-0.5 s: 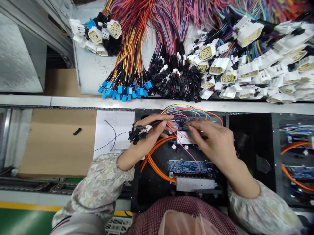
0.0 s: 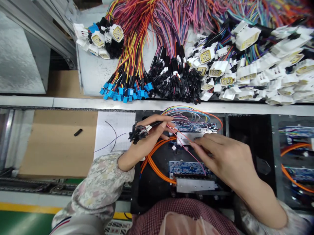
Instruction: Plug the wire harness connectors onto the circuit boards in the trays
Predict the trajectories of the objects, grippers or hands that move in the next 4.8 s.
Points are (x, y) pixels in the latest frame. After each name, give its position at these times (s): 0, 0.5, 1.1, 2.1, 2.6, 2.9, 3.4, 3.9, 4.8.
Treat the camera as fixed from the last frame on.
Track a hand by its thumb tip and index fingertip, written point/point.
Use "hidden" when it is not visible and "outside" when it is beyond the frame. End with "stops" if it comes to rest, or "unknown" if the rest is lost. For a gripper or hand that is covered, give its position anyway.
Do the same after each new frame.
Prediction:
wire harness with small black connectors: (155, 125) (154, 126) (155, 124) (162, 117) (160, 123) (158, 127) (155, 137) hidden hidden
wire harness with blue connector: hidden hidden hidden hidden hidden hidden (185, 149) (160, 134) (158, 129)
left hand: (169, 122)/(174, 121) (170, 121)/(174, 120) (168, 123)/(173, 119) (171, 141)/(165, 131) (169, 142)/(162, 135) (169, 144)/(163, 141) (190, 150)/(193, 145) (169, 135)/(171, 132) (164, 130)/(166, 120)
right hand: (194, 143)/(196, 144) (196, 131)/(192, 131) (214, 146)/(215, 151) unknown

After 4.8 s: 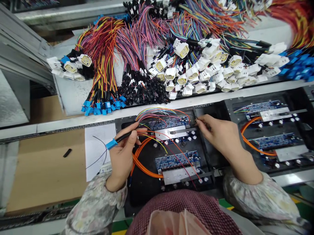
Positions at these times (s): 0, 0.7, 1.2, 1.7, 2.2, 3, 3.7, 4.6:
left hand: (136, 132)/(137, 124) (135, 132)/(137, 125) (134, 131)/(135, 126) (135, 131)/(135, 125) (134, 131)/(135, 126) (136, 131)/(136, 125) (136, 133)/(137, 129) (134, 133)/(138, 130)
right hand: (198, 122)/(197, 121) (196, 124)/(195, 122) (204, 121)/(206, 124) (196, 121)/(193, 120) (202, 125)/(205, 128) (194, 124)/(190, 124) (170, 135)/(170, 132) (155, 129)/(154, 128)

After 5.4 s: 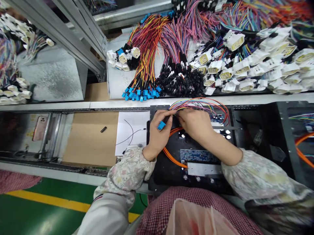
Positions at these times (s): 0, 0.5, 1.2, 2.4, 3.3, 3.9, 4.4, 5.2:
wire harness with blue connector: (167, 119) (170, 126) (170, 126) (154, 122) (98, 126) (47, 129) stops
black tray with two circuit boards: (192, 149) (192, 149) (192, 149) (196, 148) (80, 133) (70, 141) stops
black tray with two circuit boards: (299, 145) (299, 145) (299, 145) (299, 145) outside (218, 149) (182, 149) (196, 151)
left hand: (173, 117)/(178, 113) (165, 127)/(180, 113) (166, 127)/(181, 114) (166, 128)/(172, 125) (127, 157)/(111, 141) (177, 152)/(186, 131) (155, 140)/(154, 123) (175, 137)/(170, 120)
right hand: (181, 116)/(181, 118) (181, 114)/(181, 116) (182, 115)/(181, 115) (236, 153)/(231, 157) (299, 179)/(297, 173) (271, 108)/(257, 95) outside unknown

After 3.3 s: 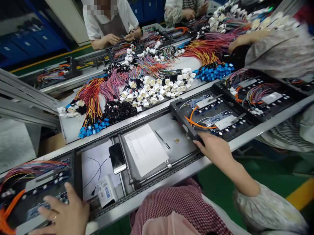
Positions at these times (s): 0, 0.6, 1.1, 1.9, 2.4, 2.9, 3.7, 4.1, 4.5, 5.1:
wire harness with blue connector: (60, 181) outside stops
black tray with two circuit boards: (34, 199) (17, 221) stops
black tray with two circuit boards: (212, 116) (170, 146) (145, 159) (151, 155) stops
wire harness with white connectors: hidden hidden hidden hidden (131, 139) (122, 138) (120, 137) (120, 137) (119, 136) (118, 135)
left hand: (91, 193)/(68, 181) (133, 162)/(133, 142) (112, 161)/(106, 147) (119, 150)/(112, 139) (136, 137)/(143, 133) (126, 134)/(130, 133) (120, 133)/(124, 132) (120, 133)/(124, 132) (119, 133)/(123, 132) (119, 131)/(121, 131)
right hand: (198, 139)/(200, 137) (150, 112)/(148, 108) (133, 72)/(134, 72) unknown

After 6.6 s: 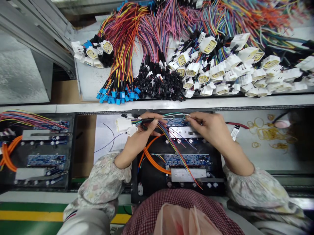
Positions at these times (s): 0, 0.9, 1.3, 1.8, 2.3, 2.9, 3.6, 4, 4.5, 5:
right hand: (188, 119)/(185, 120) (185, 120)/(182, 120) (179, 130)/(178, 132) (174, 121)/(172, 121) (183, 135)/(188, 138) (194, 117)/(190, 117) (201, 121)/(197, 120) (198, 120)/(194, 120) (197, 120)/(193, 120) (195, 120)/(191, 121)

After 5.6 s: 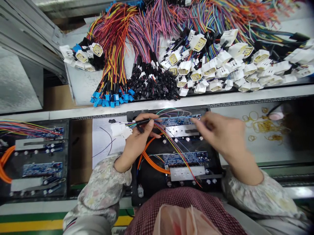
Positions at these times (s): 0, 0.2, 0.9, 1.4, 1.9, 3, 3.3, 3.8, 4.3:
right hand: (191, 123)/(195, 127) (197, 115)/(196, 114) (196, 115)/(196, 114) (195, 115)/(194, 114) (196, 136)/(199, 140) (190, 122)/(186, 123) (184, 119)/(181, 119) (174, 126)/(171, 127) (166, 121)/(165, 123)

